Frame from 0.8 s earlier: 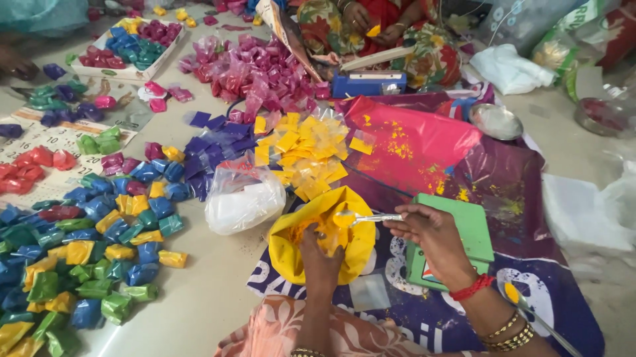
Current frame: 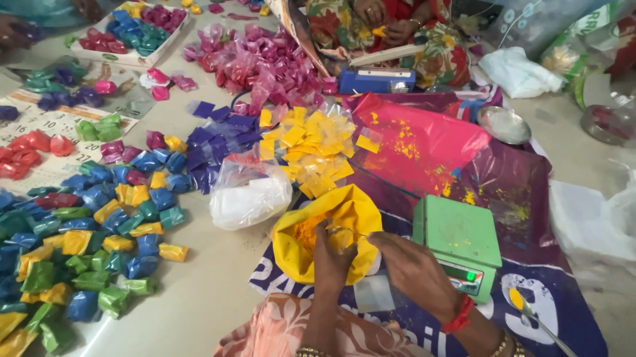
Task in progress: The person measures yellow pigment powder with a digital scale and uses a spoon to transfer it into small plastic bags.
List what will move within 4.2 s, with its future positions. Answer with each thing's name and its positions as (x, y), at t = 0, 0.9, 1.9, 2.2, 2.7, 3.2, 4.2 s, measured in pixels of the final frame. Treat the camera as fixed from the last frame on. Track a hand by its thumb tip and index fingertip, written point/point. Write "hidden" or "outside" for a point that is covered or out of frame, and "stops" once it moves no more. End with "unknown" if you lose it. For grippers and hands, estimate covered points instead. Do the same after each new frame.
small clear bag of yellow powder: (340, 238) (346, 236) (458, 215) (465, 221) stops
left hand: (358, 247)/(330, 221) (357, 242)/(353, 226) (354, 237)/(365, 243) (354, 237)/(362, 243) (344, 238)/(348, 238) (346, 245)/(346, 243) (323, 242)/(323, 236)
right hand: (391, 254)/(377, 238) (389, 241)/(385, 224) (478, 214)/(475, 209) (481, 228)/(478, 224) outside outside (366, 250)/(369, 236)

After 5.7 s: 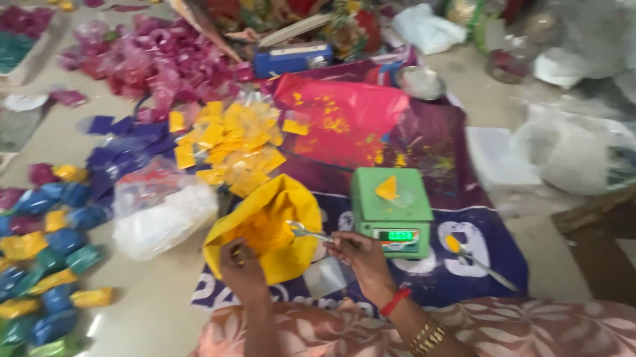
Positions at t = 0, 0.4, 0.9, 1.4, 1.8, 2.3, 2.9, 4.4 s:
small metal spoon: (312, 234) (429, 231) (419, 206) (419, 201) (427, 203) (375, 295) (379, 302) (379, 302)
left hand: (244, 246)/(244, 240) (244, 248)/(244, 242) (243, 251)/(244, 244) (247, 249)/(249, 242) (248, 250)/(250, 243) (249, 246)/(252, 240) (256, 244)/(258, 238) (264, 244)/(265, 238)
right hand: (341, 240)/(334, 237) (452, 251)/(447, 242) (431, 221)/(428, 214) (432, 223)/(427, 209) (438, 225)/(434, 211) (394, 295)/(384, 289) (403, 186)/(408, 187) (424, 198)/(426, 186)

